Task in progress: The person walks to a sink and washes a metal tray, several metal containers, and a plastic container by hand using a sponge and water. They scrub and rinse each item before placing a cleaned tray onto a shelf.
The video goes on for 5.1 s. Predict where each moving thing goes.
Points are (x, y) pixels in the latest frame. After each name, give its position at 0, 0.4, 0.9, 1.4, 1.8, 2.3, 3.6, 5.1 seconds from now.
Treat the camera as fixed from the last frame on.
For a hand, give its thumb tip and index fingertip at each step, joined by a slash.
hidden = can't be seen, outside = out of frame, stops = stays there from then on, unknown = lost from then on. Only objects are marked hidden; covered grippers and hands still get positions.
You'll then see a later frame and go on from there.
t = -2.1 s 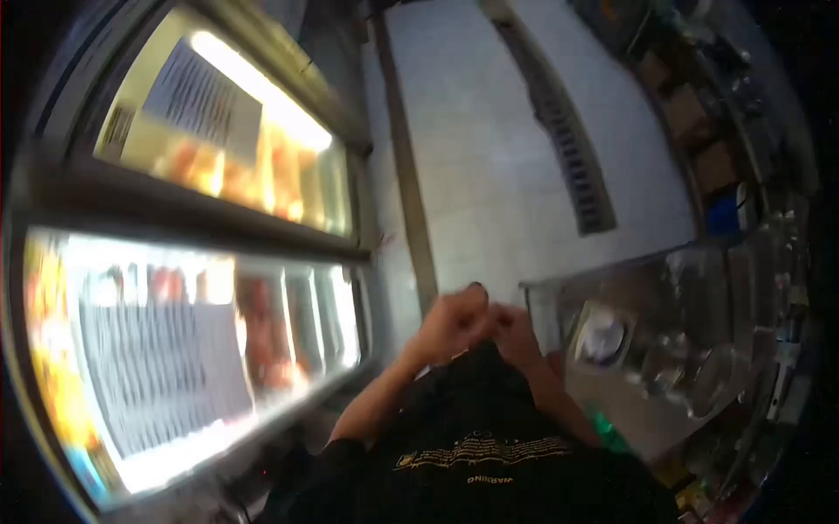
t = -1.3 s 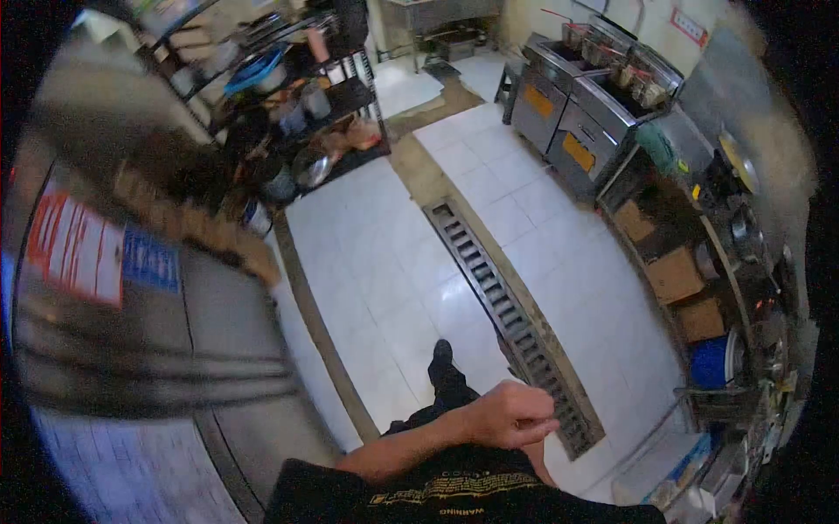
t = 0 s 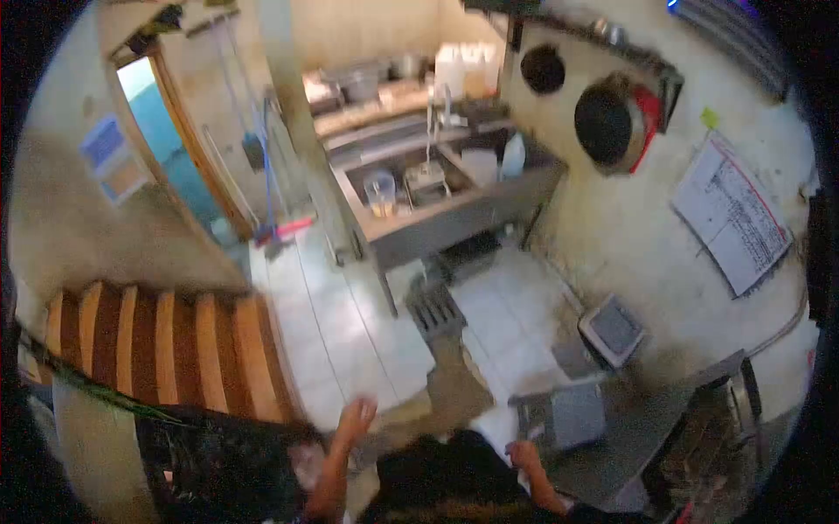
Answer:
small steel container: (425, 177) (425, 177) (425, 177) (425, 177) (424, 178) (418, 172) (399, 207) (399, 207)
shiny steel container: hidden hidden hidden hidden hidden (441, 173) (443, 177) (418, 227)
left hand: (374, 404)/(372, 404) (451, 225)/(449, 228) (433, 186)/(428, 188) (435, 199)/(431, 203) (438, 197)/(436, 197) (409, 160)/(408, 166) (390, 172)/(391, 181) (431, 187)/(427, 184)
right hand: (512, 442)/(513, 444) (536, 277)/(537, 276) (439, 172)/(438, 174) (429, 181)/(431, 181) (432, 162)/(430, 161) (427, 171)/(430, 173) (429, 173)/(432, 174) (448, 199)/(453, 198)

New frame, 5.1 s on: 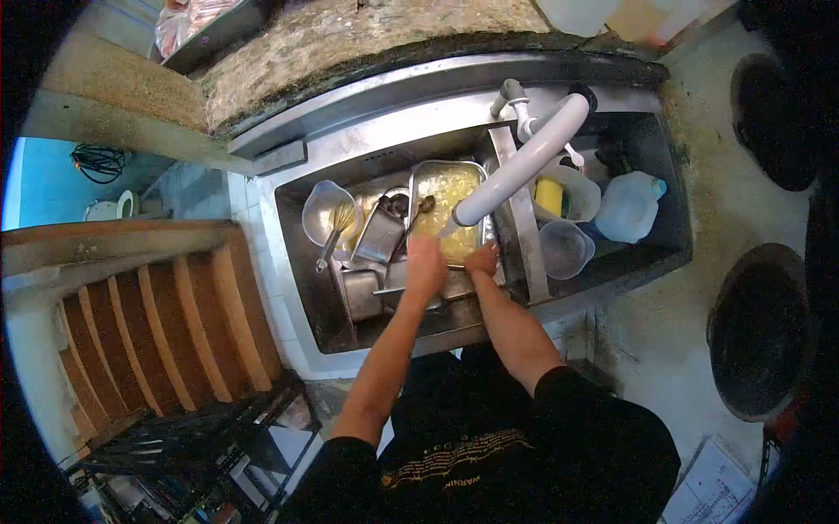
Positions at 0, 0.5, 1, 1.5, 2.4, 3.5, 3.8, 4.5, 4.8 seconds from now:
wire mesh rack: hidden (449, 221) (474, 204) (478, 203) (482, 199) (449, 209) (438, 216) (432, 221) (424, 220)
orange scrub brush: hidden hidden hidden hidden hidden hidden (584, 171) (445, 215) (449, 200)
left hand: (440, 258)/(435, 245) (426, 223)/(439, 227) (444, 196)/(456, 204) (448, 195)/(453, 209) (459, 192)/(471, 203) (431, 213)/(451, 215) (425, 215)/(451, 215) (420, 232)/(434, 230) (402, 240)/(418, 235)
right hand: (474, 251)/(486, 244) (466, 245)/(485, 239) (561, 201)/(564, 200) (598, 196)/(597, 194) (624, 201)/(627, 204) (537, 197)/(541, 197) (598, 167)/(579, 166) (454, 240)/(448, 221) (457, 235)/(451, 220)

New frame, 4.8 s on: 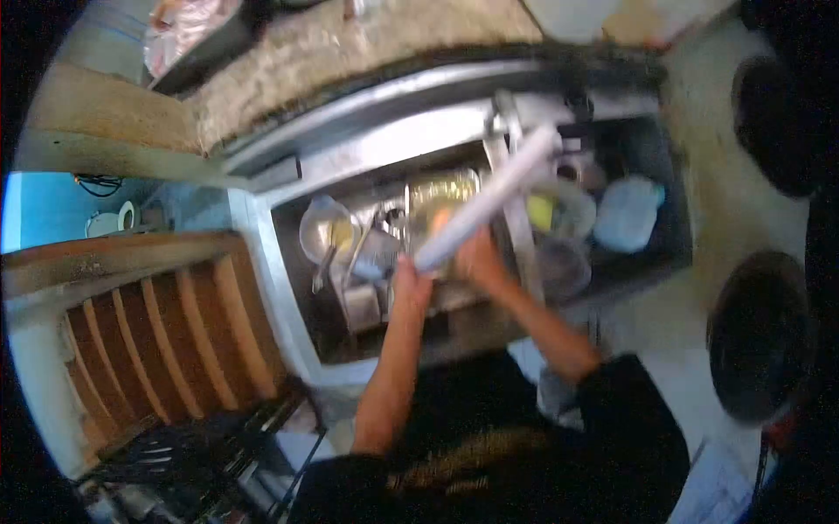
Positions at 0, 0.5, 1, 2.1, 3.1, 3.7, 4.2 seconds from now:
wire mesh rack: (419, 236) (406, 237) (410, 231) (433, 232) (411, 274) (401, 270) (424, 280)
orange scrub brush: (443, 219) (437, 226) (422, 236) (531, 207) (467, 222) (451, 227) (487, 222)
left hand: (398, 256)/(414, 251) (402, 255)/(410, 252) (412, 260)/(412, 260) (422, 220)/(420, 225) (354, 261)/(373, 279) (340, 271)/(356, 282) (340, 290)/(355, 312)
right hand: (452, 254)/(445, 239) (436, 251)/(434, 227) (434, 244)/(429, 225) (533, 211)/(534, 210) (438, 258)/(432, 228) (439, 246)/(441, 217) (482, 227)/(480, 211)

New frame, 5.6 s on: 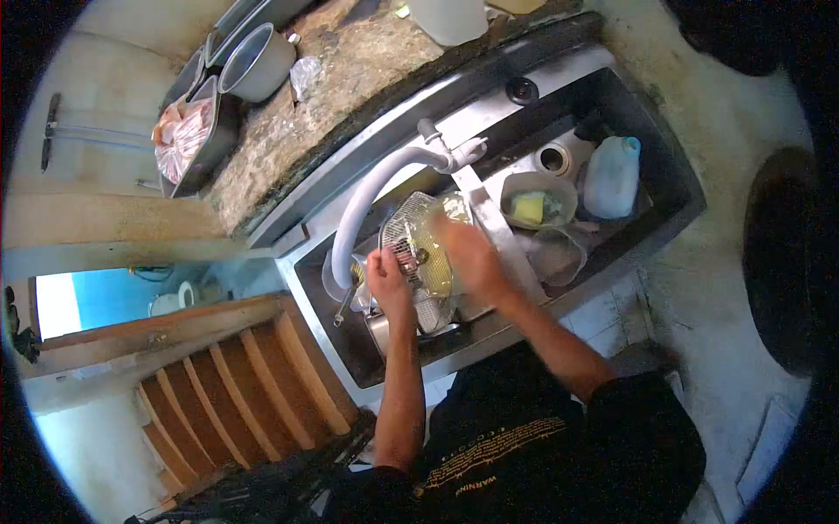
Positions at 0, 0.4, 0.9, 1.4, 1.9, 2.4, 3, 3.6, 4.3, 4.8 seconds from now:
wire mesh rack: (419, 255) (403, 265) (392, 284) (401, 295) (403, 285) (411, 274) (418, 258) (423, 258) (403, 267) (385, 307)
orange scrub brush: (443, 228) (380, 263) (383, 264) (393, 262) (419, 239) (384, 274) (519, 201) (411, 243) (349, 272) (413, 238)
left hand: (386, 252)/(394, 254) (362, 260)/(375, 266) (355, 277)/(368, 287) (354, 277)/(367, 286) (351, 280)/(367, 294) (334, 276)/(358, 283) (410, 283)/(404, 284) (411, 260)/(408, 245) (362, 287)/(371, 295) (340, 308)/(354, 331)
right hand: (453, 242)/(447, 215) (400, 262)/(392, 234) (391, 284)/(379, 261) (390, 292)/(386, 275) (405, 272)/(403, 243) (397, 299)/(386, 274) (520, 201)/(522, 194) (421, 263)/(406, 245) (367, 291)/(358, 267) (401, 269)/(396, 249)

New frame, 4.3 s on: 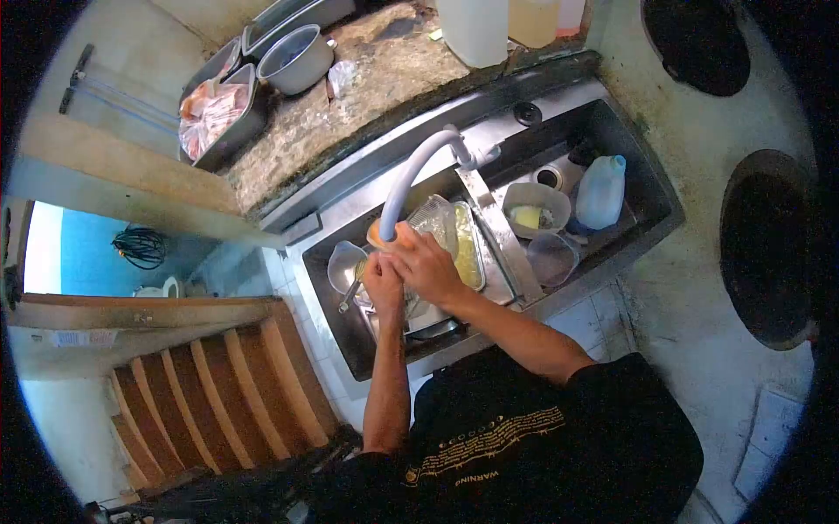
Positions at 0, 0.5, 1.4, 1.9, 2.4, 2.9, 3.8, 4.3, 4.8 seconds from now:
wire mesh rack: (426, 242) (409, 280) (414, 270) (449, 236) (471, 257) (462, 256) (402, 269) (401, 296) (382, 296)
orange scrub brush: (383, 236) (441, 216) (523, 202) (520, 206) (524, 194) (550, 235) (410, 226) (416, 253) (417, 243)
left hand: (387, 257)/(393, 268) (367, 272)/(376, 298) (374, 278)/(380, 294) (416, 263)/(417, 273) (470, 223)/(468, 231) (479, 227)/(466, 227) (373, 259)/(382, 268) (369, 281)/(375, 288) (330, 306)/(347, 315)
right hand: (398, 254)/(391, 232) (428, 239)/(424, 222) (521, 206)/(527, 204) (519, 217)/(522, 213) (527, 211)/(531, 201) (559, 238)/(556, 234) (412, 247)/(410, 228) (417, 256)/(414, 237) (424, 229)/(407, 226)

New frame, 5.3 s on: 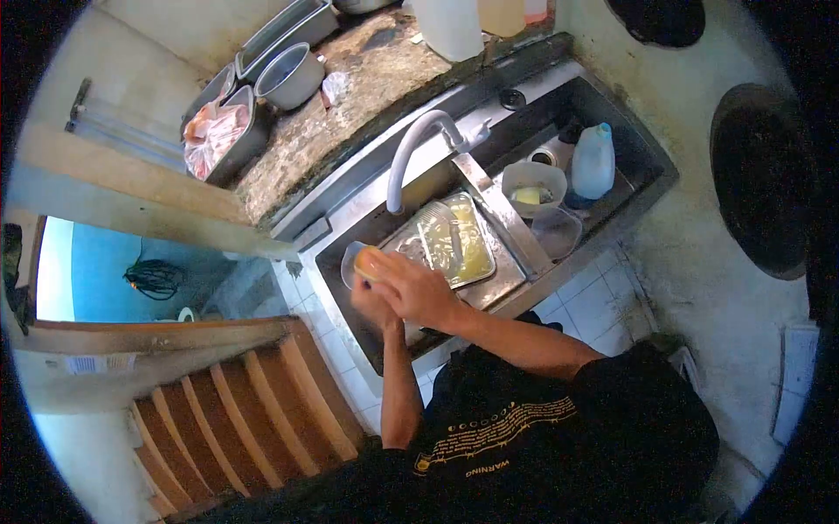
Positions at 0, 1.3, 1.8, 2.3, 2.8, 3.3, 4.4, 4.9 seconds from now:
wire mesh rack: (413, 262) (373, 311) (412, 246) (403, 225) (403, 225) (403, 225) (403, 225) hidden
orange scrub brush: (368, 262) (542, 220) (522, 196) stops
yellow sponge: (527, 196) (527, 196) (525, 192) (524, 189) (538, 170) (528, 145) (420, 246) (386, 209)
rectangular metal tray: (456, 241) (456, 241) (456, 241) (455, 242) (448, 228) (417, 245) (406, 281) (422, 263)
left hand: (363, 266)/(375, 274) (318, 306)/(331, 322) (389, 274)/(381, 278) (472, 268)/(476, 269) (454, 264)/(451, 270) (415, 281)/(399, 272) (397, 309)/(371, 274) (397, 303)/(378, 265)
right hand: (386, 269)/(381, 240) (544, 223)/(551, 223) (530, 198)/(533, 195) (530, 192)/(532, 184) (550, 169)/(542, 156) (545, 149)/(532, 132) (422, 246)/(422, 236) (390, 207)/(395, 205)

